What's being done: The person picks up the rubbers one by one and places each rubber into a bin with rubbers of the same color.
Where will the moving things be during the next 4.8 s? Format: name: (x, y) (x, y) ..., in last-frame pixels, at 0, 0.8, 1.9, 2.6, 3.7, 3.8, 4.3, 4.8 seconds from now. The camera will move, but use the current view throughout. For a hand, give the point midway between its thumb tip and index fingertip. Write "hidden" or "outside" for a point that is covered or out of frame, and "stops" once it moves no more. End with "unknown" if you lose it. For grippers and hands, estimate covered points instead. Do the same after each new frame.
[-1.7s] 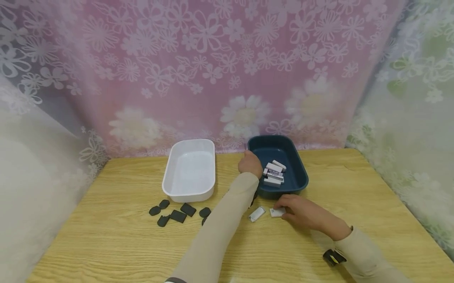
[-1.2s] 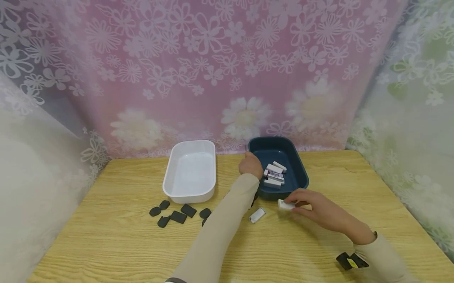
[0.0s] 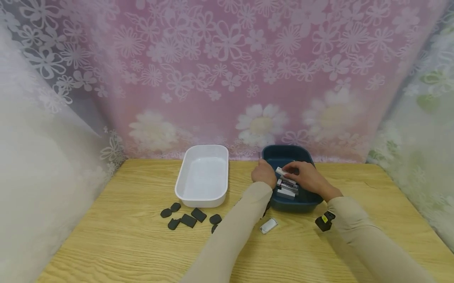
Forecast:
left hand: (272, 170) (271, 170) (272, 170) (271, 168) (263, 158) (262, 165) (271, 215) (272, 224)
right hand: (288, 173) (289, 175) (305, 211) (316, 161) (317, 164) stops

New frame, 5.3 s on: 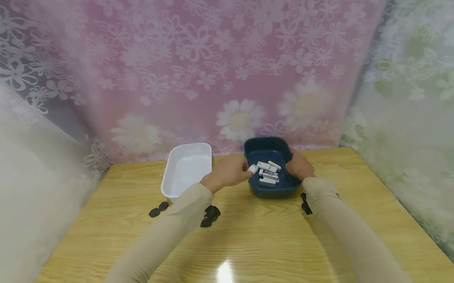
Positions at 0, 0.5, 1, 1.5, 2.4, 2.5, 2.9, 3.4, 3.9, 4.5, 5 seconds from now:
white rectangular eraser: (252, 170) (260, 156) (262, 161) (254, 177) stops
left hand: (254, 177) (263, 160) (263, 164) (255, 161) (188, 153) (183, 154) (170, 160) (167, 162) (172, 167) (173, 170) (174, 170)
right hand: (294, 155) (295, 155) (295, 155) (295, 154) (270, 140) (263, 141) (234, 148) (220, 154) (217, 160) (210, 201) (214, 215)

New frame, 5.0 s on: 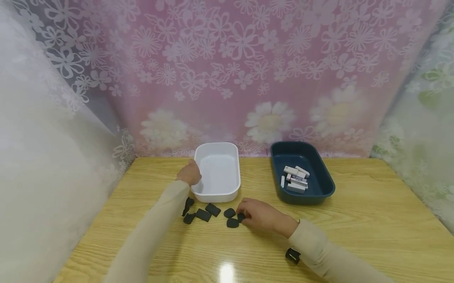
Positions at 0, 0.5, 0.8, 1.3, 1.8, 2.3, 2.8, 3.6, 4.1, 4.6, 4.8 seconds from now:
small round black eraser: (241, 217) (241, 217) (241, 217) (242, 215) (234, 195) (225, 173) (217, 168) (215, 172) (217, 175) stops
right hand: (244, 217) (245, 217) (244, 218) (244, 215) (236, 197) (228, 174) (219, 168) (217, 174) (219, 176) (221, 180) (219, 176)

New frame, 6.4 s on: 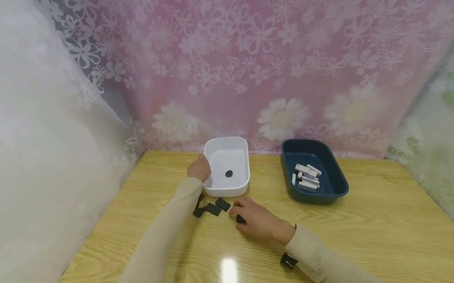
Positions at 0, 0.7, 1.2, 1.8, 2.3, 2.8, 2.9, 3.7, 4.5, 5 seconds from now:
rounded oblong black eraser: (241, 219) (242, 218) (241, 216) (238, 179) (232, 164) (229, 162) (230, 163) (231, 165) (233, 169) (233, 169)
right hand: (237, 219) (244, 218) (243, 217) (241, 181) (236, 166) (233, 164) (234, 164) (235, 169) (236, 160) (248, 179)

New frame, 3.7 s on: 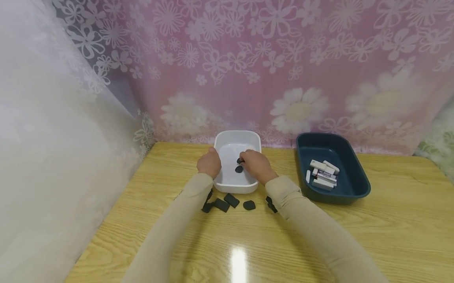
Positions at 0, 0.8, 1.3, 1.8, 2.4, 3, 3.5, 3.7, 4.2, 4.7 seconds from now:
rounded square black eraser: (249, 205) (249, 205) (249, 205) (249, 205) (251, 207) (251, 207) (248, 191) (248, 177) (246, 168) (243, 168)
right hand: (246, 164) (247, 155) (258, 177) (256, 203) (253, 210) (253, 210) (252, 194) (251, 181) (248, 170) (245, 170)

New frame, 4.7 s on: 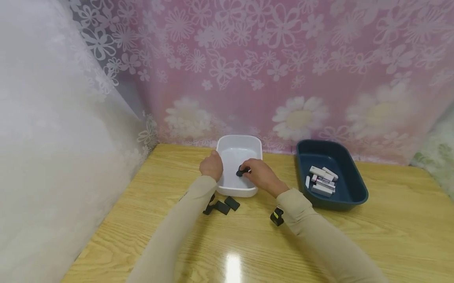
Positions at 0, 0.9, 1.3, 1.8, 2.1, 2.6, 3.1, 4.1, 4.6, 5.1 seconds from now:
oval black eraser: hidden hidden hidden hidden hidden hidden (200, 198) (201, 199) (201, 199) (203, 174)
left hand: (220, 158) (220, 158) (221, 158) (221, 159) (220, 158) (220, 159) (216, 161) (207, 201) (209, 200) (211, 176)
right hand: (246, 173) (243, 172) (248, 161) (263, 148) (264, 152) stops

